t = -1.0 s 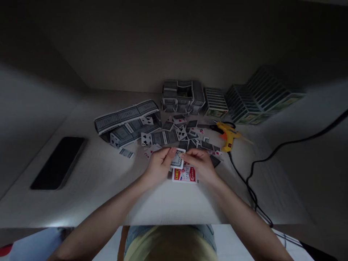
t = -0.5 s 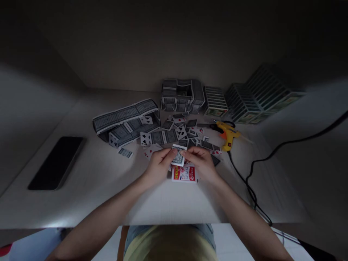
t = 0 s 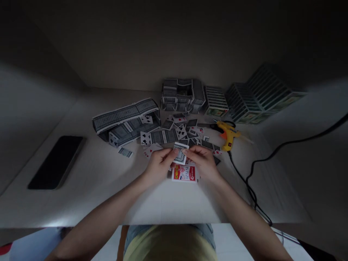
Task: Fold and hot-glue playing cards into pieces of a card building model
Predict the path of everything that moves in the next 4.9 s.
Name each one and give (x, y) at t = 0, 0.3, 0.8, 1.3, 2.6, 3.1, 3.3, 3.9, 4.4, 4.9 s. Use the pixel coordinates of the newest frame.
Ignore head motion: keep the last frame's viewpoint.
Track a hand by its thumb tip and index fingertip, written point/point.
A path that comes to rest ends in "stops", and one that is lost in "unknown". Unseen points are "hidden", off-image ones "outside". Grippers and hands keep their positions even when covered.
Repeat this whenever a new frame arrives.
folded black-and-white joker card: (181, 154) (181, 153) (182, 151) (183, 152) (178, 151) (175, 157) (175, 158) (176, 161) (179, 157) (181, 154)
left hand: (178, 151)/(174, 164) (178, 151)/(175, 164) (179, 152)/(175, 166) (180, 152)/(174, 167) (171, 145)/(175, 141) (174, 146)/(174, 149) (173, 144)/(175, 152) (176, 150)/(170, 159) (175, 150)/(170, 159) (178, 153)/(173, 162)
right hand: (183, 152)/(187, 156) (185, 151)/(187, 156) (186, 149)/(189, 155) (187, 150)/(189, 155) (183, 150)/(187, 145) (178, 155)/(181, 155) (179, 155)/(181, 155) (180, 156)/(182, 157) (182, 153)/(185, 155) (184, 151)/(189, 153)

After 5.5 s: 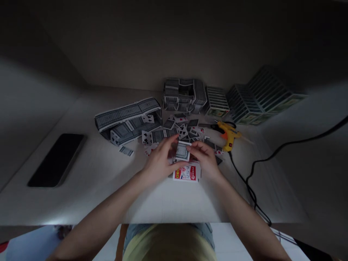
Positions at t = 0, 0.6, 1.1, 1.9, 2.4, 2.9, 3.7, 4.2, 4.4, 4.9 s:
folded black-and-white joker card: (183, 151) (186, 155) (184, 155) (182, 150) (181, 148) (171, 138) (175, 142) stops
yellow hot glue gun: (229, 135) (229, 135) (229, 135) (229, 135) (233, 134) (210, 132) (199, 137) (200, 137) (200, 136) (202, 135)
left hand: (186, 162)/(179, 139) (189, 169)/(191, 143) (180, 152)/(186, 143) (176, 149)/(174, 150) (174, 147)/(173, 147) (166, 139)/(164, 146) (169, 143)/(166, 147) (168, 142)/(166, 146) stops
right hand: (187, 148)/(191, 150) (195, 150)/(184, 153) (188, 157)/(183, 151) (213, 136)/(219, 132) (228, 141)/(242, 138) (203, 145)/(220, 128) (201, 148)/(203, 130) (204, 148)/(203, 129) (205, 147)/(204, 129) (208, 147)/(207, 128)

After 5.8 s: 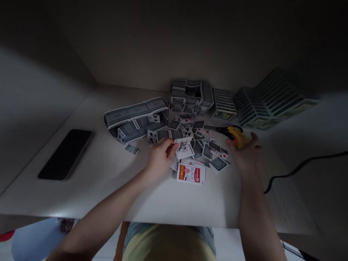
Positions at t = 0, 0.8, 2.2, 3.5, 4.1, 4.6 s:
folded black-and-white joker card: (184, 148) (157, 118) (157, 123) (165, 133) (174, 142) (176, 145)
small card strip with red diamond: (132, 149) hidden hidden (190, 141) (186, 146) (186, 144)
left hand: (177, 146)/(175, 149) (154, 129)/(153, 127) (154, 127)/(154, 128) (164, 132)/(161, 133) (169, 139)/(169, 139) (171, 140)/(171, 140)
right hand: (227, 141)/(252, 135) (143, 174)/(139, 172) (134, 166)/(133, 158) (189, 142)/(187, 142) (187, 144)/(189, 146) (188, 144)/(186, 144)

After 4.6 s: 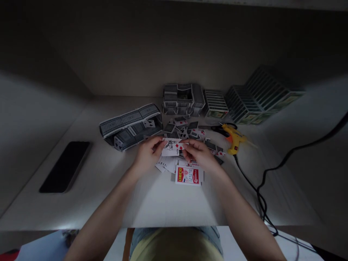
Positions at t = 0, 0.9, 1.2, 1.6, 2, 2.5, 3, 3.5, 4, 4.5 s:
folded black-and-white joker card: (171, 147) (172, 153) (172, 156) (173, 158) (173, 158) (179, 163) (180, 167) (179, 151) (179, 147) (176, 146)
small card strip with red diamond: (180, 146) (182, 150) (180, 152) (180, 153) (179, 154) (185, 155) (186, 156) (190, 148) (188, 149) (187, 150)
left hand: (166, 143)/(167, 143) (172, 144)/(173, 144) (174, 149)/(174, 148) (175, 152)/(174, 152) (174, 152)/(174, 154) (180, 156)/(171, 166) (183, 158)/(173, 168) (168, 144)/(164, 157) (149, 134)/(153, 140) (140, 147)/(143, 143)
right hand: (182, 145)/(181, 146) (183, 148)/(184, 147) (183, 151)/(183, 150) (183, 154)/(182, 153) (182, 155)/(181, 154) (186, 149)/(187, 149) (185, 148)/(185, 141) (192, 142)/(191, 138) (190, 141)/(192, 136) (197, 138)/(197, 136)

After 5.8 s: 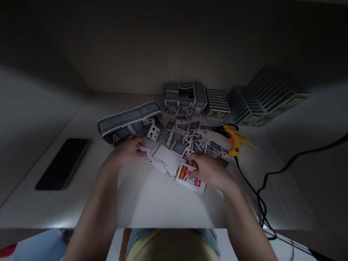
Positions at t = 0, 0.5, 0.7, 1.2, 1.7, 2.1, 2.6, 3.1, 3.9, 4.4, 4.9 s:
red, yellow and white poker label card: (191, 178) (184, 156) (190, 145) (184, 147) (182, 146) (176, 152) (169, 144) (170, 149) (172, 149) (176, 147) (176, 149)
small card strip with red pip: (145, 151) (145, 140) (144, 136) (148, 134) (166, 137) (167, 134) (165, 132) (169, 138) (170, 136) (167, 137) (166, 138)
left hand: (146, 153)/(145, 148) (146, 144)/(144, 143) (146, 140)/(145, 139) (149, 134)/(147, 135) (167, 151)/(173, 144) (178, 172)/(178, 140) (179, 158)/(174, 140) (182, 156)/(177, 149) (176, 150)/(179, 141) (177, 149)/(175, 145) (176, 149)/(175, 146)
right hand: (191, 176)/(191, 168) (186, 154)/(188, 155) (193, 144)/(194, 144) (185, 144)/(183, 145) (185, 145)/(186, 141) (179, 151)/(182, 142) (176, 157)/(177, 144) (176, 158)/(178, 153) (176, 156)/(178, 152) (176, 154)/(178, 147) (181, 148)/(179, 148)

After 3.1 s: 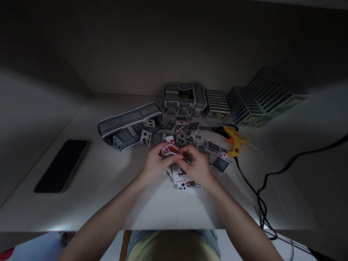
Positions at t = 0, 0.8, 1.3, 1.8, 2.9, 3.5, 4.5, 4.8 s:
red, yellow and white poker label card: (172, 151) (174, 151) (178, 148) (178, 150) (177, 154) stops
left hand: (183, 157)/(177, 150) (177, 151)/(180, 142) (178, 150)/(176, 146) (177, 151)/(176, 147) (178, 152)/(176, 150) (179, 153)/(175, 152) (179, 153)/(175, 155) (180, 153)/(174, 155)
right hand: (177, 159)/(179, 154) (177, 158)/(179, 153) (178, 155)/(179, 148) (182, 149)/(180, 149) (180, 152)/(181, 149) stops

